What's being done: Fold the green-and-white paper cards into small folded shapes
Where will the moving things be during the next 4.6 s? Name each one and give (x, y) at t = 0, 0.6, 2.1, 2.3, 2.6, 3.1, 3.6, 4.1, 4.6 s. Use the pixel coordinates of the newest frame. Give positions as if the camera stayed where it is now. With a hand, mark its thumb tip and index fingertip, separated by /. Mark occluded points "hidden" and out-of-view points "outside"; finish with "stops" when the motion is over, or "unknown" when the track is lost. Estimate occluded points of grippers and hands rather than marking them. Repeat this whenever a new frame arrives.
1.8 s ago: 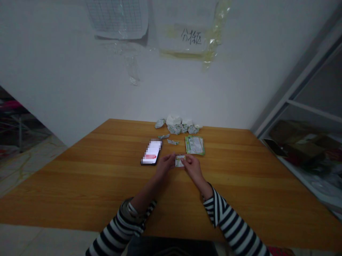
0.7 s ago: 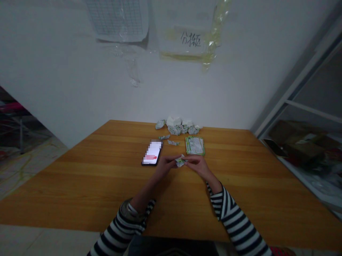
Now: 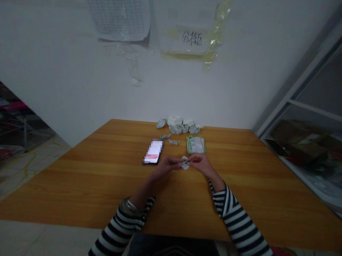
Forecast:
left hand: (183, 166)/(186, 160) (181, 159)/(182, 157) (181, 158)/(182, 156) (181, 156)/(184, 156) (184, 158)/(186, 163) (178, 155)/(183, 155) (181, 157)/(182, 158) (181, 157)/(177, 155) (186, 162)/(189, 164)
right hand: (188, 164)/(188, 161) (187, 159)/(188, 159) (181, 159)/(182, 153) (184, 159)/(184, 153) (180, 167)/(180, 151) (183, 163)/(179, 159) (185, 157)/(185, 159) (185, 156)/(189, 152) (185, 157)/(183, 155)

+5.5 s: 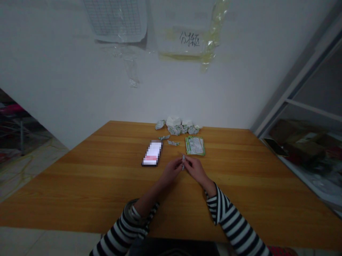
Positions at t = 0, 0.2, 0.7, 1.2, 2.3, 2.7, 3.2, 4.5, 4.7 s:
left hand: (185, 165)/(188, 162) (182, 164)/(183, 161) (177, 157)/(177, 155) (180, 159)/(180, 155) (179, 158)/(180, 162) (176, 156)/(176, 158) (182, 163)/(179, 163) (178, 157)/(174, 158) (182, 161)/(179, 158)
right hand: (184, 161)/(180, 162) (182, 165)/(177, 158) (182, 163)/(179, 161) (179, 161)/(177, 164) (179, 161)/(178, 165) (183, 158)/(181, 158) (183, 160)/(183, 159) (184, 159)/(186, 155) (183, 160)/(186, 156)

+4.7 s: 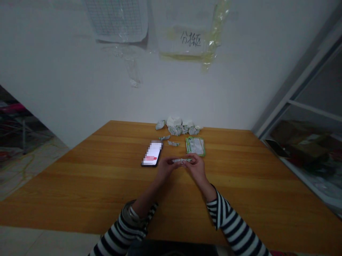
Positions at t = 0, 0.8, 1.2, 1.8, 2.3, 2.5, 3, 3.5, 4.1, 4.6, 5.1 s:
green-and-white paper card: (182, 161) (182, 163) (181, 157) (176, 154) (172, 140) stops
green-and-white paper card: (195, 146) (195, 146) (195, 146) (195, 146) (193, 150) (184, 156) (179, 154) (175, 152) (183, 159) stops
left hand: (182, 162)/(179, 159) (182, 165)/(183, 166) (177, 158)/(173, 151) (175, 156)/(175, 152) (178, 157)/(173, 148) (177, 154)/(175, 149) (176, 155)/(179, 155) (177, 156)/(179, 154) (180, 159)/(179, 160) (176, 156)/(176, 152) unknown
right hand: (183, 161)/(185, 157) (183, 163)/(183, 160) (186, 157)/(187, 150) (194, 152)/(191, 153) (194, 155)/(190, 157) (197, 152)/(193, 156) (182, 162)/(183, 150) (179, 174)/(178, 155) (189, 155)/(187, 160) (187, 157)/(185, 161) (188, 156)/(187, 149)

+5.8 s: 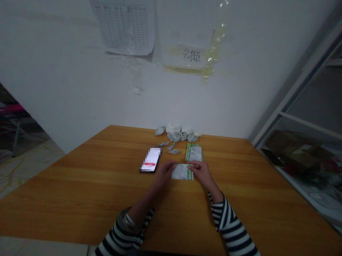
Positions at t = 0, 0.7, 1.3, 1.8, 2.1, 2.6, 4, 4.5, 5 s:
green-and-white paper card: (183, 171) (178, 165) (178, 163) (179, 163) (178, 162) (181, 165) (182, 162) (181, 163) (185, 168)
left hand: (176, 166)/(179, 164) (171, 162)/(173, 161) (171, 161)/(172, 160) (171, 161)/(172, 160) (170, 161)/(172, 160) (177, 163)/(178, 164) (179, 165)/(178, 164) (180, 165)/(177, 157) (183, 169)/(182, 162)
right hand: (188, 167)/(186, 164) (183, 169)/(181, 168) (181, 167)/(182, 165) (177, 169)/(179, 168) (172, 172)/(173, 168) (184, 166)/(184, 169) (186, 164)/(187, 165) (186, 164)/(188, 166) (188, 164)/(185, 165)

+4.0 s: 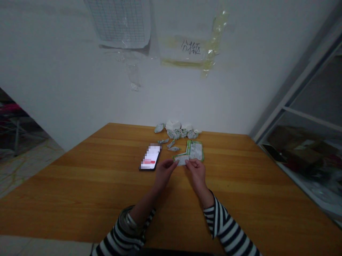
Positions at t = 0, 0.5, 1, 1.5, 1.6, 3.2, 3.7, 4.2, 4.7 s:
green-and-white paper card: (182, 159) (181, 161) (185, 166) (186, 173) (186, 175) (179, 165) (187, 161) stops
left hand: (179, 162)/(178, 162) (179, 162)/(177, 154) (183, 167)/(182, 160) (184, 172)/(186, 166) (185, 173)/(187, 168) (179, 163)/(179, 169) (184, 168)/(186, 162) (184, 167)/(187, 166) (181, 165)/(184, 166)
right hand: (186, 161)/(187, 163) (186, 162)/(188, 164) (188, 161)/(185, 162) (187, 169)/(185, 169) (187, 170)/(186, 171) (184, 165)/(183, 169) (191, 161)/(190, 165) stops

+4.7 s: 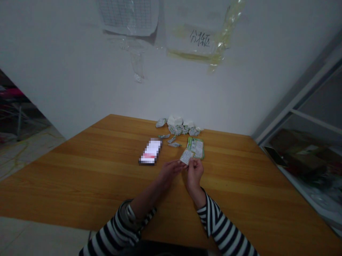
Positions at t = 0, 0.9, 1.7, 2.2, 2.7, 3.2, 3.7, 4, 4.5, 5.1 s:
green-and-white paper card: (186, 157) (184, 157) (179, 163) (181, 164) (181, 159) (181, 163) (179, 163) (179, 163) (179, 169) (179, 169)
left hand: (181, 161)/(184, 163) (181, 159)/(181, 166) (178, 160)/(174, 158) (179, 159)/(177, 159) (178, 157)/(178, 155) (179, 159)/(178, 160) (177, 157)/(177, 161) (177, 157)/(177, 160) (178, 160)/(176, 167) (179, 159)/(175, 167)
right hand: (192, 158)/(190, 162) (188, 158)/(187, 162) (179, 171)/(180, 154) (182, 162)/(180, 163) (184, 158)/(182, 161) (185, 158)/(183, 162) (183, 158)/(183, 162) (183, 158)/(185, 161) (183, 163)/(181, 167) (182, 163)/(182, 169)

